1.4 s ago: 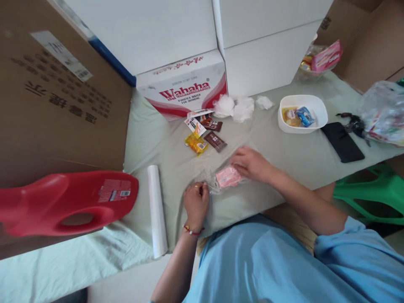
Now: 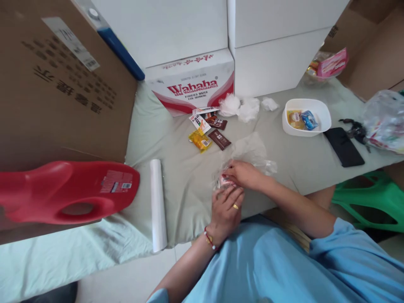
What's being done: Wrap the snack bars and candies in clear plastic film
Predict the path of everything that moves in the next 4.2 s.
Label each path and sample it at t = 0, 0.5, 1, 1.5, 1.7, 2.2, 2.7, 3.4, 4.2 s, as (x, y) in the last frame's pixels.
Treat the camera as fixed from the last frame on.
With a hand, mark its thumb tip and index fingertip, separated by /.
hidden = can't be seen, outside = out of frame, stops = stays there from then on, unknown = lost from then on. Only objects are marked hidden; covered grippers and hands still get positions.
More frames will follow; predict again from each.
pink snack packet: (227, 181) (233, 177) (233, 176) (231, 177) (231, 179) (230, 179) (230, 178) (233, 175) (228, 175)
clear plastic film sheet: (243, 164) (239, 171) (234, 170) (238, 176) (235, 178) (232, 180) (234, 179) (240, 175) (229, 174)
left hand: (238, 204)/(249, 194) (231, 188)/(234, 178) (230, 188)/(234, 178) (222, 190)/(229, 185) (215, 181)/(202, 168) (198, 187)/(201, 188) (216, 182)/(211, 176) (234, 195)/(237, 178) (213, 200)/(220, 196)
right hand: (226, 177)/(224, 178) (230, 158)/(226, 158) (229, 154)/(227, 154) unknown

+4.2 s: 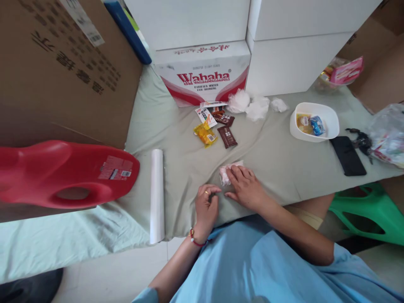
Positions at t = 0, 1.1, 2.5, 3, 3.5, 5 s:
pink snack packet: (231, 173) (329, 118) (310, 103) stops
clear plastic film sheet: (232, 172) (330, 118) (310, 103) stops
clear plastic film sheet: (279, 105) (279, 105) (279, 105) (279, 105) (279, 105) (267, 125)
pink and clear snack bag: (342, 72) (342, 72) (340, 65) hidden hidden (325, 60)
left hand: (214, 196)/(221, 193) (221, 188)/(217, 186) unknown
right hand: (225, 189)/(225, 171) (326, 118)/(331, 115) (343, 69)/(334, 70) (325, 65)/(316, 71) unknown

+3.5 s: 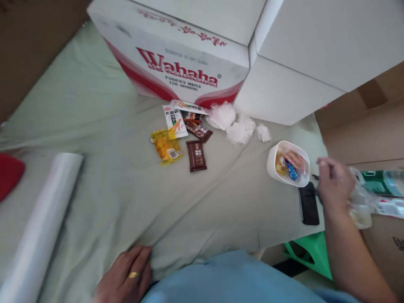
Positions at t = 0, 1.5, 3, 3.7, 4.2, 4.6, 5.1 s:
clear plastic film sheet: (263, 133) (246, 154) (202, 211) (202, 202) (212, 199) (207, 206) (207, 203)
left hand: (144, 258)/(152, 250) (156, 251)/(166, 248) (185, 205)/(183, 204) (182, 202)/(181, 201) (182, 210)/(177, 195) (187, 196)/(192, 189) (185, 194)/(182, 195)

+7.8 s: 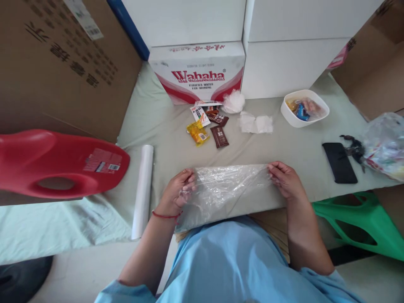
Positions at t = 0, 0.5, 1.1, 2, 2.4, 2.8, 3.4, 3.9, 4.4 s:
clear plastic film sheet: (226, 189) (216, 183) (220, 184) (235, 189) (234, 187) (231, 188) (231, 188) (233, 188) (228, 188)
brown snack bar: (219, 136) (219, 136) (219, 136) (219, 136) (219, 136) (221, 131) (221, 130) (242, 121) (232, 129)
brown snack bar: (218, 118) (218, 118) (218, 118) (218, 118) (218, 118) (218, 118) (229, 128) (234, 129) (238, 122)
right hand: (269, 164)/(269, 167) (250, 188)/(244, 187) (262, 206)/(251, 204) (265, 161)/(265, 161) (230, 138)/(234, 137) (222, 137)/(225, 128) (222, 130)/(226, 134) (233, 129)/(242, 125) (235, 129)/(237, 127)

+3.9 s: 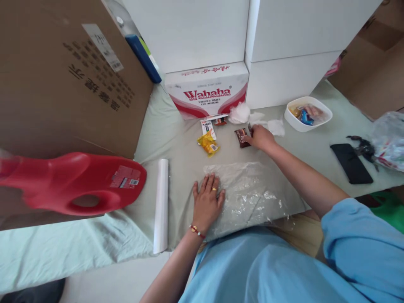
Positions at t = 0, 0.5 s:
brown snack bar: (250, 130) (241, 138)
brown snack bar: (242, 138) (246, 131)

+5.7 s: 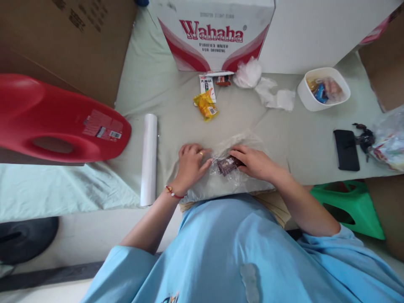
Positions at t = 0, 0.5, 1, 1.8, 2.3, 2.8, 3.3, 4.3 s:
clear plastic film sheet: (232, 166) (234, 167) (235, 160) (233, 159) (230, 160) (228, 158) (229, 160) (229, 151)
brown snack bar: (229, 164) (232, 161) (226, 158) (226, 158) (225, 157) (223, 159) (230, 157) (232, 156)
brown snack bar: (234, 161) (236, 157) (228, 160) (226, 162) (224, 161) (223, 162) (230, 160) (232, 160)
left hand: (212, 157)/(211, 152) (217, 156)/(210, 146) (201, 123)/(199, 123) (201, 151)/(201, 153) (208, 161)/(211, 149) (209, 162)/(210, 146) (210, 161)/(209, 146) (200, 163)/(199, 167)
right hand: (241, 166)/(227, 154) (225, 178)/(223, 170) (216, 194)/(207, 189) (240, 153)/(234, 147) (230, 166)/(227, 148) (229, 166)/(223, 153) (235, 164)/(230, 153) (264, 166)/(260, 168)

